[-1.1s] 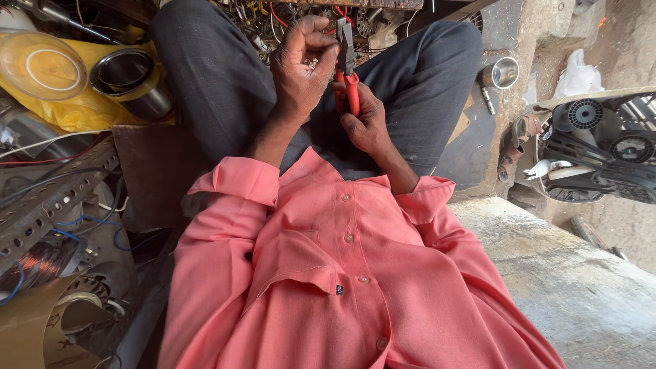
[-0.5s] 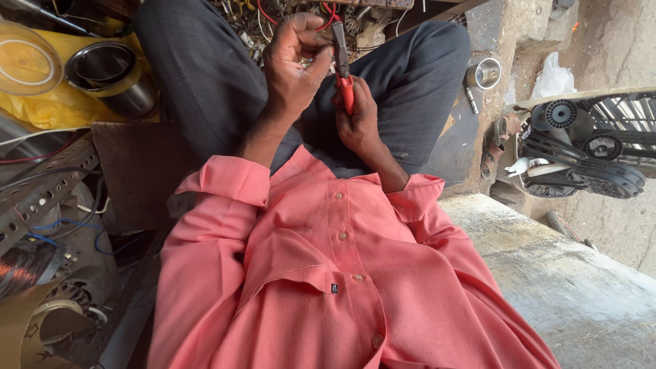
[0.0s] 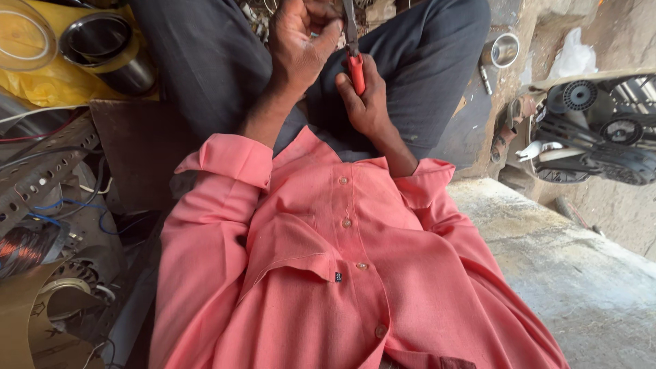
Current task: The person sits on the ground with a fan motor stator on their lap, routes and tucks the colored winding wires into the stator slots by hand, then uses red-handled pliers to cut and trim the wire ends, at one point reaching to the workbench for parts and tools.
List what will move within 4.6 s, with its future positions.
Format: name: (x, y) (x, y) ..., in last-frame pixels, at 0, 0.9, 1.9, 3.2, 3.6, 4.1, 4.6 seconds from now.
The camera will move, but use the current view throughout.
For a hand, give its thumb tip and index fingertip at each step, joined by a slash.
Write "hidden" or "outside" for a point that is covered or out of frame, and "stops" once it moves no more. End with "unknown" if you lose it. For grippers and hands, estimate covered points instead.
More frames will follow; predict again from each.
red-handled pliers: (354, 51) (358, 39) (350, 44) (347, 44) (340, 45) (345, 47) (347, 51)
left hand: (339, 21)/(329, 4) (334, 9)/(329, 8) (335, 9)/(334, 7) (331, 16)/outside (323, 18)/outside (330, 23)/outside (334, 31)/outside
right hand: (338, 77)/(347, 62) (336, 72)/(348, 55) (341, 69)/(342, 61) (335, 90)/(335, 60) (334, 81)/(340, 59) (335, 87)/(351, 55) (336, 85)/(331, 74)

